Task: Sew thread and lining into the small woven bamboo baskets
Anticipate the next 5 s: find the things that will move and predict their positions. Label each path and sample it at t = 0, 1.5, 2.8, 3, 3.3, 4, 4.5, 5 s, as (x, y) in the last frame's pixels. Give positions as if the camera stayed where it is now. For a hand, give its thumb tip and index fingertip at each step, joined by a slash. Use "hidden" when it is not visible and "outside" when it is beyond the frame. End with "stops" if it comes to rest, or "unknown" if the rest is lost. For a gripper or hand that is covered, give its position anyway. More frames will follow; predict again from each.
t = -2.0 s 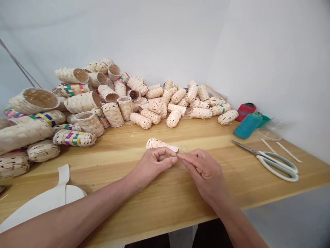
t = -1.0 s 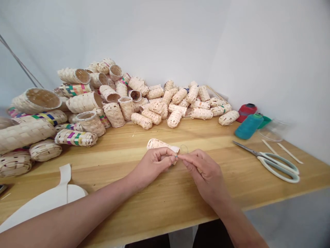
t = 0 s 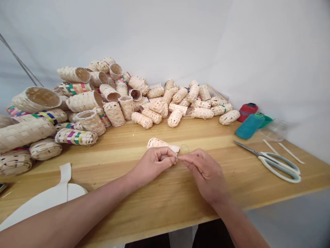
sewing needle with green thread: (178, 155) (178, 157) (182, 157) (181, 157) (181, 160) (180, 159) (180, 162) (183, 155)
right hand: (188, 161)/(178, 158) (188, 162)/(176, 159) (186, 160)/(183, 161) (186, 160)/(184, 163) (186, 160)/(184, 164) (185, 161)/(182, 165) (184, 163)/(183, 169) (189, 158)/(187, 161)

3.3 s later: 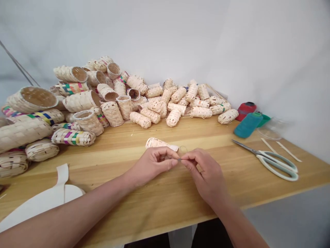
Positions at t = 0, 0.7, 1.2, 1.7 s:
left hand: (181, 163)/(179, 162) (180, 160)/(177, 164) (181, 161)/(176, 166) (179, 156)/(176, 160)

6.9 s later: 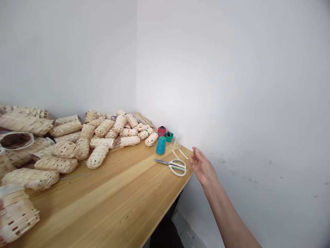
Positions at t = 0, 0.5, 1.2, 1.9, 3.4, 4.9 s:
small woven bamboo basket with white rim lining: hidden hidden (73, 214) (82, 202) (84, 198) (92, 204)
sewing needle with green thread: (192, 152) (210, 151) (82, 208) (113, 193) (122, 195) (119, 205)
right hand: (195, 149)/(194, 148) (210, 146)/(213, 148) (80, 215)/(76, 216) (117, 203)/(111, 196) (125, 196)/(122, 200) (124, 200)/(124, 209)

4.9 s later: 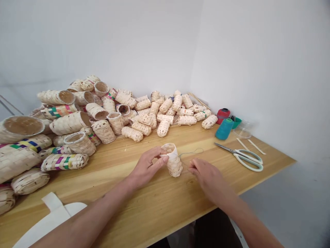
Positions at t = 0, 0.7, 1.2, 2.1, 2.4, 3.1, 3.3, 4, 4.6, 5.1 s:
small woven bamboo basket with white rim lining: (172, 160) (176, 163) (175, 161) (173, 158) (171, 156) (171, 158) (171, 157) (175, 158) (182, 170) (181, 167)
sewing needle with green thread: (187, 169) (182, 161) (180, 161) (179, 162) (179, 163) (178, 161) (178, 161) (178, 160) (209, 133) (211, 140)
left hand: (168, 157)/(171, 159) (172, 162)/(172, 169) (172, 161)/(174, 163) (172, 164)/(176, 161) (170, 162)/(175, 160) (170, 160)/(173, 160) (170, 161)/(174, 161) (171, 165)/(179, 167) (176, 172)/(181, 179) (174, 168)/(176, 176)
right hand: (191, 167)/(192, 174) (188, 161)/(183, 165) (186, 163)/(181, 164) (186, 166)/(180, 166) (186, 167)/(179, 167) (185, 166)/(178, 164) (185, 166)/(179, 166) (187, 163)/(180, 162) (212, 129)/(210, 136) (215, 144)/(213, 142)

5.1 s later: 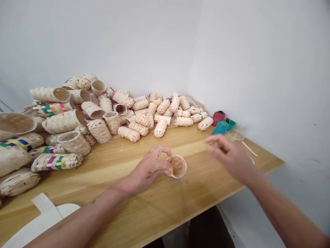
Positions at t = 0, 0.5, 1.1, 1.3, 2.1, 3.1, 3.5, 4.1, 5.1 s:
small woven bamboo basket with white rim lining: (176, 167) (173, 166) (174, 166) (174, 170) (174, 173) (173, 164) (174, 166) (173, 173) (173, 182)
sewing needle with green thread: (206, 141) (177, 167) (191, 145) (192, 143) (226, 139) (187, 162) (184, 165) (182, 168) (177, 173)
left hand: (170, 168)/(172, 176) (171, 168)/(171, 175) (172, 166)/(172, 173) (172, 169)/(171, 177) (171, 169)/(172, 174) (175, 173)/(174, 153) (176, 175)/(177, 155) (173, 173)/(179, 159) (175, 174)/(182, 166)
right hand: (210, 145)/(208, 143) (179, 167)/(182, 174) (192, 143)/(196, 148) (195, 141)/(198, 145) (227, 139)/(228, 142) (192, 163)/(188, 166) (190, 166)/(184, 168) (187, 168)/(182, 172) (182, 174)/(180, 186)

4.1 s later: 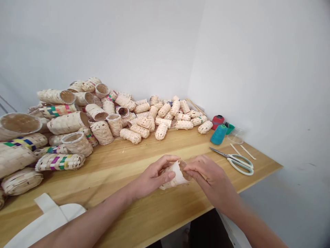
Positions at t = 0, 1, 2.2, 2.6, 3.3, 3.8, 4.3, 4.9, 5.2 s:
small woven bamboo basket with white rim lining: (175, 174) (175, 183) (168, 168) (166, 171) (162, 155) (168, 158) (169, 160) (174, 166) (170, 161)
sewing needle with green thread: (184, 169) (179, 174) (173, 171) (172, 165) (181, 160) (187, 157) (179, 166) (183, 171) (191, 167)
left hand: (176, 174)/(180, 161) (177, 175)/(184, 167) (174, 171)/(177, 154) (171, 168)/(173, 154) (160, 157)/(159, 155) (167, 164)/(169, 158) (167, 166)/(169, 162) (173, 172)/(175, 168) (168, 165)/(169, 161)
right hand: (189, 169)/(184, 173) (184, 175)/(182, 187) (176, 169)/(174, 173) (178, 170)/(172, 176) unknown

